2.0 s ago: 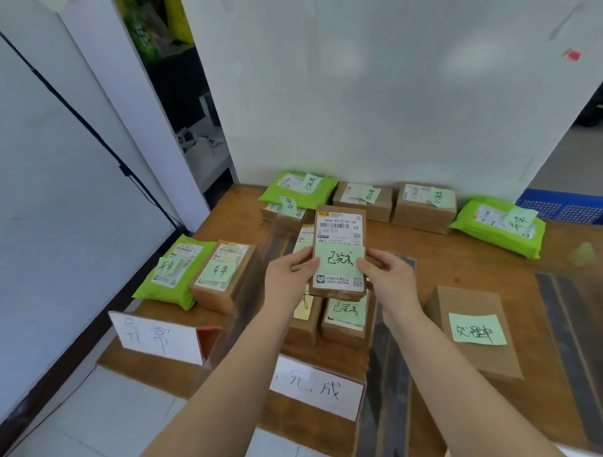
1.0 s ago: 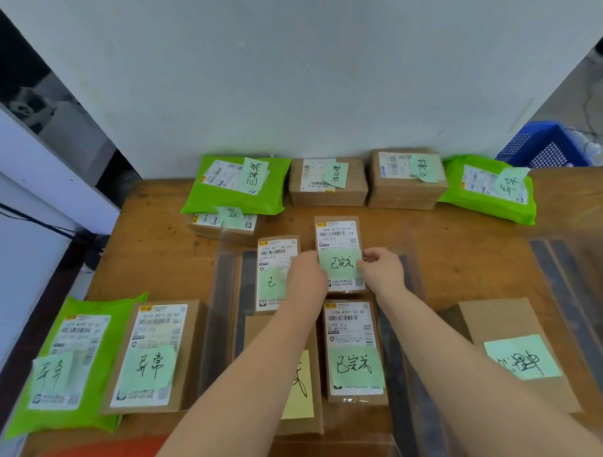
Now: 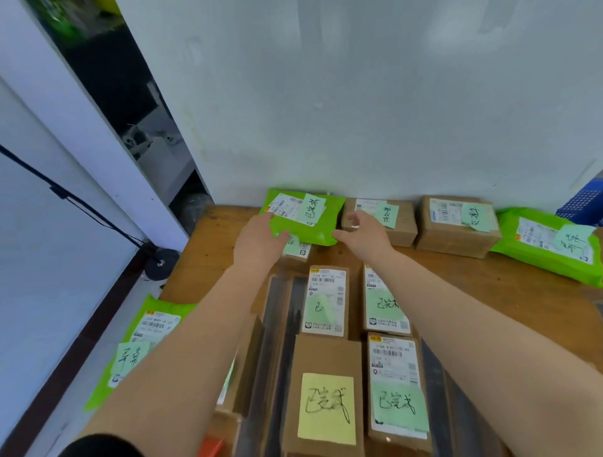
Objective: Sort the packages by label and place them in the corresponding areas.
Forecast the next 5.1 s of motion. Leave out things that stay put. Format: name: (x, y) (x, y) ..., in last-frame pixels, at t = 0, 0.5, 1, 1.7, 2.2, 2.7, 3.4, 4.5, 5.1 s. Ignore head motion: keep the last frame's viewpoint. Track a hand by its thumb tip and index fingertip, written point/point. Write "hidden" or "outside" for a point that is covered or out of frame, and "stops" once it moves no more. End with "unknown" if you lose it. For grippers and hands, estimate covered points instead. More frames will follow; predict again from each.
green mailer bag with 已完成 note: (301, 215) (301, 218) (303, 180) (341, 275) (381, 312) (389, 297) (364, 278) (363, 289) (364, 297)
small cardboard box with green 处理中 note: (296, 251) (296, 251) (296, 251) (296, 251) (296, 251) (296, 251) (296, 251) (296, 251) (282, 240)
left hand: (285, 227)/(271, 210) (264, 224)/(256, 222) (256, 189)/(250, 179) (348, 333)/(319, 300) (373, 347)/(359, 323) (379, 319)/(359, 293) (346, 282)/(326, 260) (345, 293)/(323, 266) (267, 242)/(263, 247)
right hand: (333, 229)/(347, 213) (322, 223)/(334, 220) (335, 202)/(349, 194) (417, 330)/(475, 282) (419, 350)/(438, 316) (419, 326)/(437, 297) (383, 296)/(398, 277) (378, 292)/(399, 263) (294, 233)/(302, 216)

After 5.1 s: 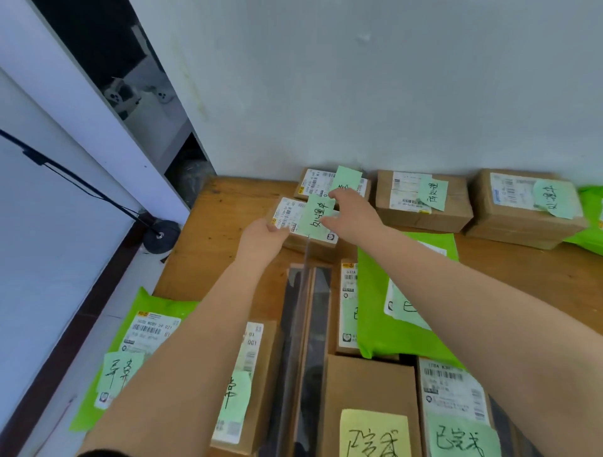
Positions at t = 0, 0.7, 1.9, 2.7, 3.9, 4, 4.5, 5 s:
small cardboard box with green 处理中 note: (305, 224) (279, 199) outside outside outside outside outside outside
green mailer bag with 异常 note: (590, 219) (590, 219) (590, 219) (590, 219) (590, 219) (590, 219) (590, 219) outside
left hand: (286, 227)/(280, 233) (278, 218)/(269, 209) unknown
right hand: (320, 216)/(328, 193) (293, 200)/(297, 183) unknown

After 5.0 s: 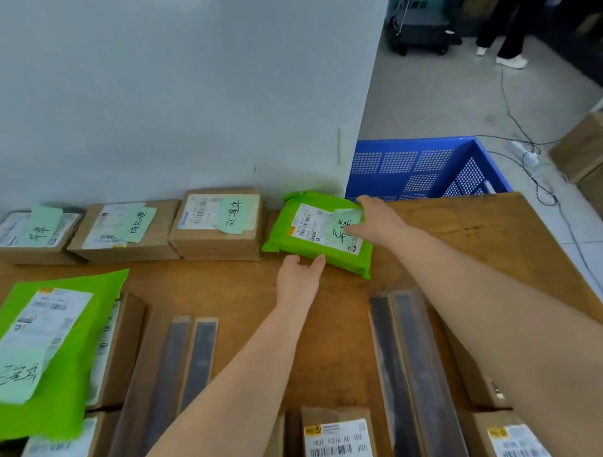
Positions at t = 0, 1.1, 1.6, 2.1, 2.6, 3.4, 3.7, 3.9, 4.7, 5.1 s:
green mailer bag with 异常 note: (321, 232) (225, 353) outside hidden outside outside outside outside outside outside
left hand: (322, 253)/(299, 256) outside unknown
right hand: (343, 228)/(356, 203) (279, 425)/(296, 392) unknown

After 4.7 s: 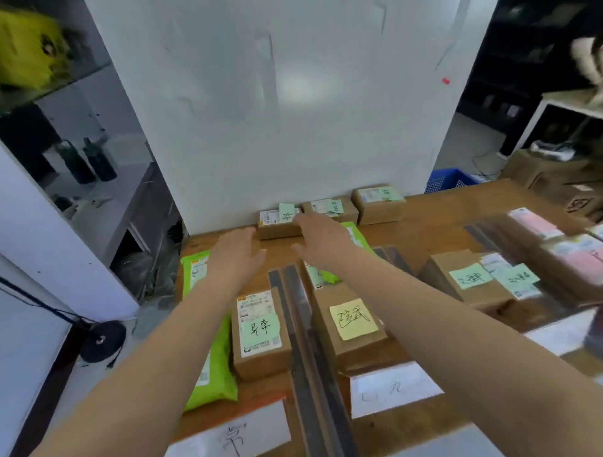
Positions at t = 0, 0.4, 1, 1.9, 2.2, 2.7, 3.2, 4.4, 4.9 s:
larger cardboard box with green 处理中 note: (379, 203) (379, 203) (379, 203) (378, 202) (381, 199) (418, 175) (482, 204) outside outside
left hand: (262, 246)/(252, 226) (366, 263)/(351, 240) (402, 224)/(390, 212) (373, 202)/(363, 196) (378, 200)/(363, 192) (410, 183)/(394, 166) (493, 218)/(455, 188) outside/(496, 436) outside
right hand: (296, 239)/(295, 218) (414, 259)/(406, 236) (434, 222)/(429, 206) (390, 195)/(394, 188) (388, 200)/(396, 193) (424, 186)/(442, 171) (498, 224)/(519, 190) outside/(593, 432) outside

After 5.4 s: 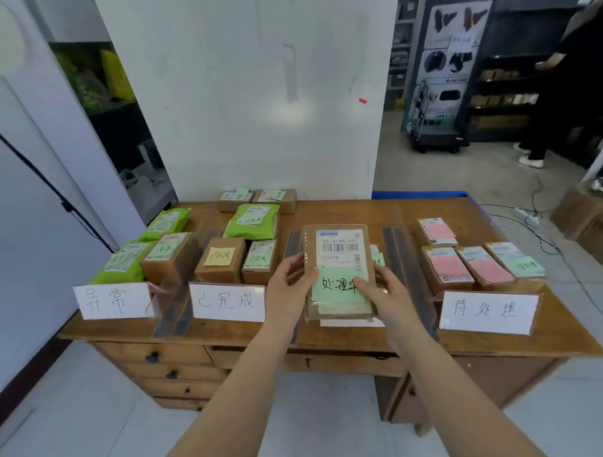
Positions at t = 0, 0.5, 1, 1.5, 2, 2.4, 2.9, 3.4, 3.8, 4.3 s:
larger cardboard box with green 处理中 note: (338, 270) (353, 226) (355, 205) (359, 222) (354, 230) (360, 226) stops
left hand: (316, 271)/(309, 254) (335, 215)/(328, 205) (338, 188)/(332, 184) (346, 205)/(340, 204) (339, 204)/(330, 200) (270, 190)/(261, 181) (213, 201)/(208, 199) (184, 199)/(182, 196) (208, 192)/(207, 189) (226, 201)/(222, 205)
right hand: (353, 277)/(362, 261) (364, 221)/(369, 214) (361, 193)/(365, 192) (366, 208)/(366, 209) (352, 208)/(362, 202) (290, 187)/(289, 177) (236, 202)/(239, 193) (205, 201)/(212, 194) (223, 193)/(228, 191) (239, 196)/(244, 194)

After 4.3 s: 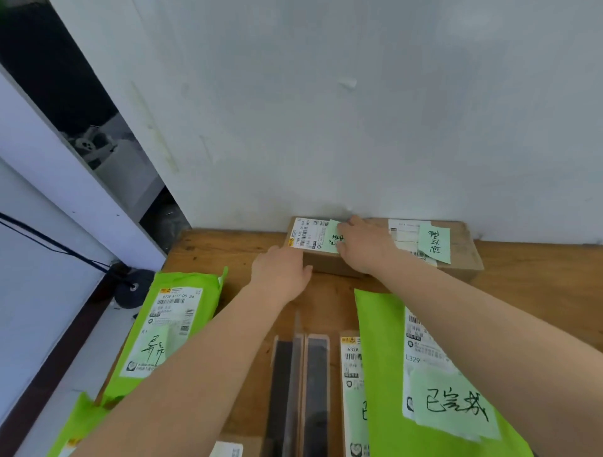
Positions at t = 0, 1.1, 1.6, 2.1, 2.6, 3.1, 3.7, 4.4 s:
small cardboard box with green 异常 note: (318, 243) (230, 275) (243, 329) (233, 352) (241, 349) stops
cardboard box with green 待处理 note: (429, 247) (429, 247) (429, 247) (429, 247) (429, 247) (419, 247) (402, 240) (511, 318)
left hand: (311, 259)/(297, 259) (195, 297)/(204, 270) (208, 349)/(216, 322) (201, 354)/(215, 322) (331, 287)/(335, 234) (411, 255)/(398, 236) (396, 247)/(378, 235) outside/(595, 456)
right hand: (338, 240)/(343, 228) (236, 296)/(257, 269) (248, 352)/(269, 324) (235, 365)/(258, 322) (422, 313)/(423, 254) (476, 256)/(467, 235) (440, 239)/(447, 235) outside

